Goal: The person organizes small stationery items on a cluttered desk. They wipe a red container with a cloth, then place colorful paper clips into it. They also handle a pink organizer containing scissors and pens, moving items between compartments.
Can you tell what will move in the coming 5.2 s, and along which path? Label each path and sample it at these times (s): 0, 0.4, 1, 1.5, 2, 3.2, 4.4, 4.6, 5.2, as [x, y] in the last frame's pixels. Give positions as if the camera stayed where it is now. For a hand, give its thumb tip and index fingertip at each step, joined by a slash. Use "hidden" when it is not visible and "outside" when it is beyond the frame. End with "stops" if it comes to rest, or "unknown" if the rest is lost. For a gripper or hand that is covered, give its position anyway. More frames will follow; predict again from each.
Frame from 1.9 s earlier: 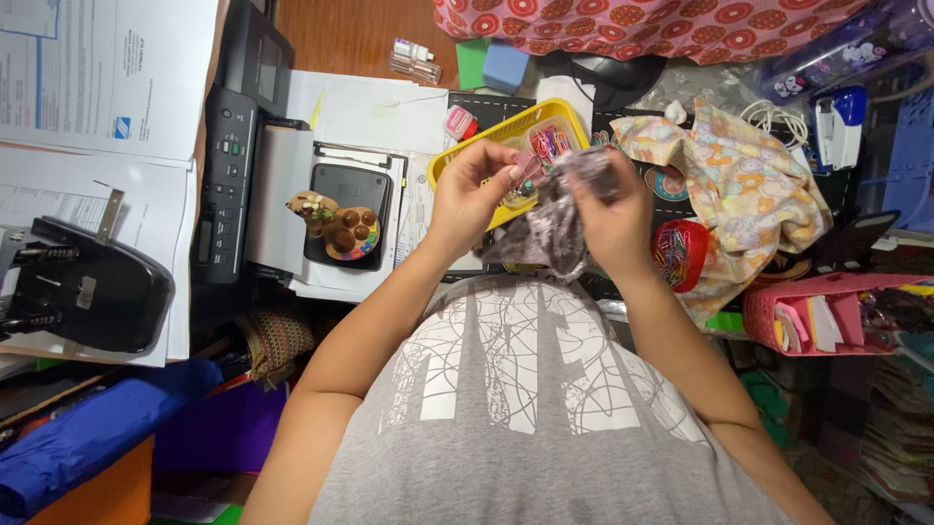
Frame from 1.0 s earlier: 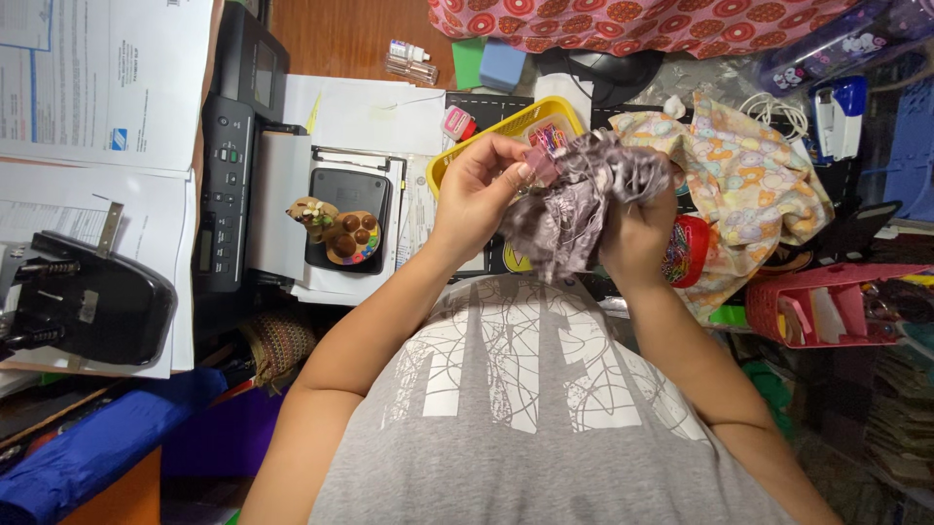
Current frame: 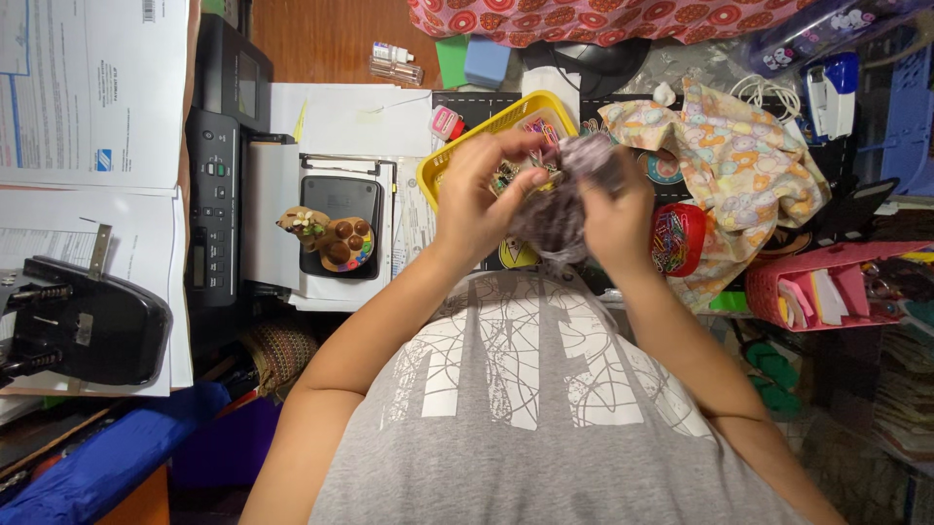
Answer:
purple floral cloth: [566, 197] [547, 216] [584, 235] [640, 278] [653, 288] [688, 299] [596, 221] [554, 226] [611, 225]
pink binder clip: [550, 146] [529, 152] [515, 153] [511, 162] [507, 169] stops
left hand: [539, 177]/[530, 146] [515, 158]/[517, 118] [512, 157]/[509, 126] [530, 171]/[545, 151] [562, 187]/[557, 170] [618, 259]/[630, 251] [562, 218]/[572, 217] [533, 231]/[552, 224] [483, 161]/[483, 153]
right hand: [581, 170]/[583, 158] [568, 188]/[565, 164] [608, 210]/[600, 191] [680, 246]/[676, 233] [693, 260]/[698, 242] [728, 278]/[736, 259] [588, 225]/[602, 191] [572, 218]/[567, 188] [641, 213]/[630, 195]

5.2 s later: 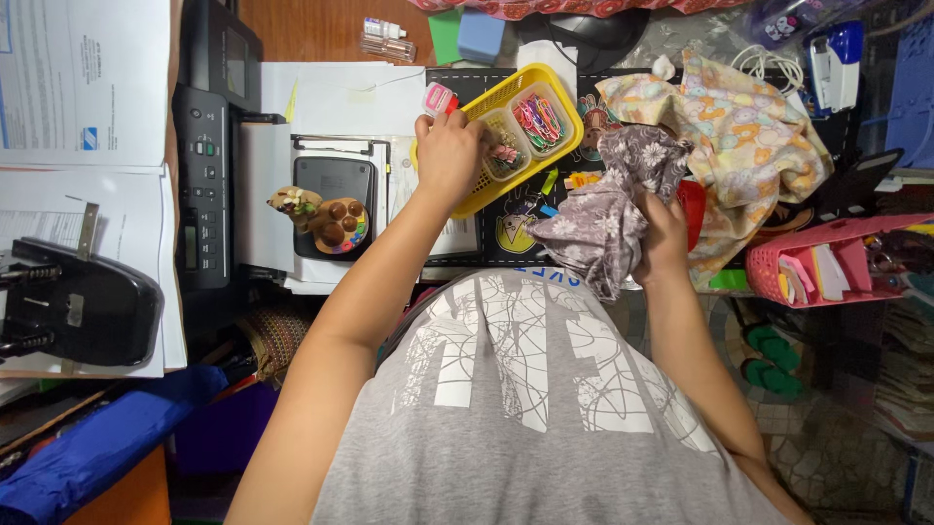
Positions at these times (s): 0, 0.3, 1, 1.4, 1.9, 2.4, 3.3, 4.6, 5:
purple floral cloth: [613, 204] [667, 232] [672, 254] [653, 181] [588, 167] [575, 209] [629, 239] [672, 226] [662, 160]
orange and yellow clip: [581, 181] [581, 181] [581, 181] [581, 181] [581, 181] [581, 181] [581, 181] [629, 176] [604, 186]
left hand: [481, 143]/[481, 135] [555, 167]/[569, 152] [603, 147]/[599, 135] [655, 169]/[663, 154] [579, 168]/[583, 147] [569, 181]/[560, 181] [498, 136]/[494, 124] [626, 185]/[625, 167] [596, 197]/[595, 163]
right hand: [644, 191]/[633, 172] [712, 218]/[726, 189] [710, 244]/[711, 226] [653, 206]/[669, 172] [609, 171]/[596, 165] [586, 182]/[579, 166] [670, 192]/[647, 204] [687, 219]/[688, 194] [668, 160]/[667, 145]

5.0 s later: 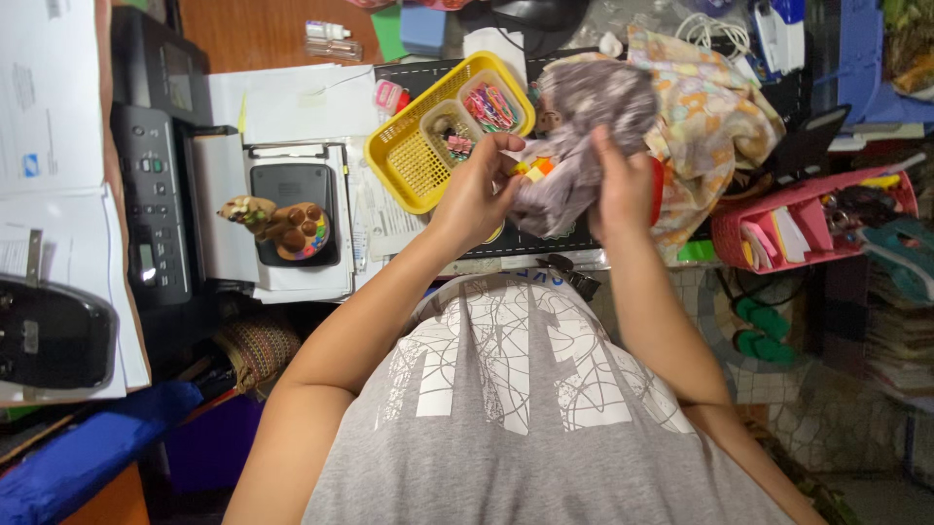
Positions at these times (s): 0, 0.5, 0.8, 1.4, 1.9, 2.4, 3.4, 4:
purple floral cloth: [587, 139] [543, 111] [478, 151] [482, 156] [519, 213] [533, 208] [614, 239] [633, 211]
orange and yellow clip: [536, 169] [478, 178] [479, 170] [482, 154] [516, 164] [495, 137] [471, 51] [471, 51]
green and white clip: [563, 170] [563, 170] [563, 170] [563, 170] [563, 170] [563, 170] [563, 170] [613, 171]
left hand: [523, 181]/[517, 146] [465, 188]/[448, 143] [467, 177]/[450, 122] [470, 162]/[455, 144] [519, 179]/[510, 152] [483, 110]/[479, 119] [541, 173]/[544, 166] [608, 190]/[614, 186]
right hand: [591, 138]/[591, 123] [551, 108]/[548, 91] [476, 162]/[476, 134] [490, 161]/[481, 148] [515, 187]/[513, 157] [538, 192]/[542, 159] [645, 223]/[639, 205] [642, 214]/[654, 186]

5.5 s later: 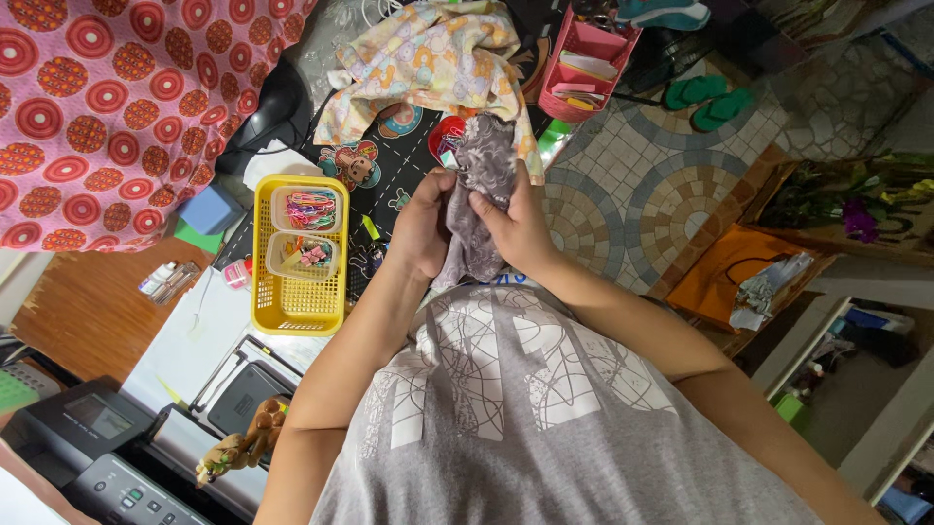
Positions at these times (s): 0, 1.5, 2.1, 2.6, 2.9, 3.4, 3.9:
purple floral cloth: [479, 190] [477, 154] [482, 150] [468, 134] [436, 153] stops
green and white clip: [450, 160] hidden hidden [324, 229] [326, 243] [326, 257] hidden
left hand: [448, 179]/[453, 182] [472, 194]/[473, 192] [474, 192]/[474, 188] [331, 242]/[318, 238] [321, 261]/[308, 248] [323, 266]/[322, 259] [351, 242]/[349, 236]
right hand: [473, 196]/[490, 156] [477, 187]/[477, 166] [485, 181]/[478, 167] [467, 111]/[465, 84] [437, 128]/[427, 116] stops

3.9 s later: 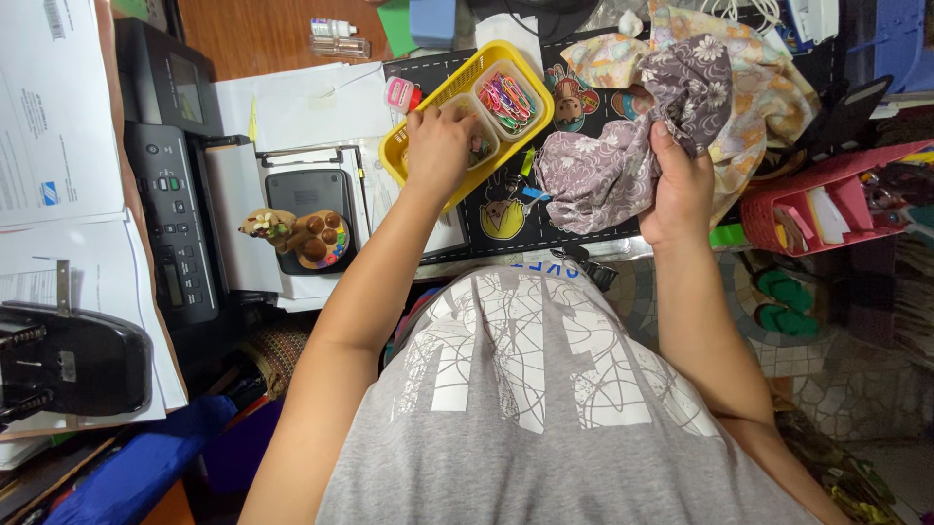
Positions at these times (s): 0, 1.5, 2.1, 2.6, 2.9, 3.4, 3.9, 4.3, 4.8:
purple floral cloth: [635, 143] [621, 151] [674, 193] [609, 193] [570, 172] [548, 182] [517, 197] [525, 191] [539, 205]
black binder clip: [511, 184] [511, 184] [540, 180] [566, 178] [557, 175] [539, 169] [495, 172] [451, 143] [514, 167]
left hand: [469, 135]/[473, 128] [472, 132]/[462, 117] [521, 184]/[525, 175] [560, 177]/[561, 173] [561, 184]/[565, 179] [537, 174]/[538, 160] [502, 186]/[491, 163] [432, 140]/[440, 115] [525, 181]/[523, 177]
right hand: [660, 128]/[660, 103] [639, 135]/[637, 117] [694, 207]/[684, 168] [605, 204]/[618, 167] [571, 194]/[579, 168] [542, 186]/[537, 168] [515, 184]/[495, 171] [528, 184]/[516, 178] [529, 194]/[531, 188]

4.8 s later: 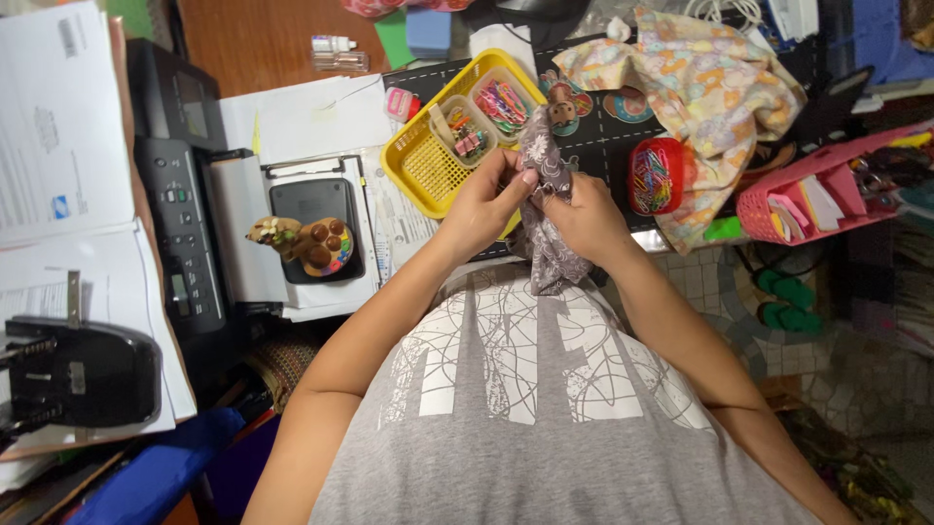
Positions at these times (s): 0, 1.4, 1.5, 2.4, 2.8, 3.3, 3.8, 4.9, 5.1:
purple floral cloth: [546, 201] [565, 181] [566, 198] [550, 171] [545, 164] [569, 177] [552, 195] [531, 165] [532, 170]
black binder clip: [521, 165] hidden hidden hidden [525, 180] [493, 153] [469, 133] [489, 135] [503, 125]
left hand: [532, 177]/[529, 175] [570, 195]/[571, 168] [569, 209]/[567, 175] [560, 206]/[541, 180] [544, 194]/[521, 171] [466, 139]/[468, 124] [456, 121]/[476, 114] [469, 132]/[474, 130] [487, 137]/[492, 131]
right hand: [536, 190]/[537, 186] [579, 171]/[558, 163] [580, 172]/[553, 172] [571, 193]/[561, 166] [550, 171]/[549, 150] [575, 149]/[579, 117] [556, 156]/[551, 144] [542, 116]/[562, 103] [522, 144]/[527, 116]

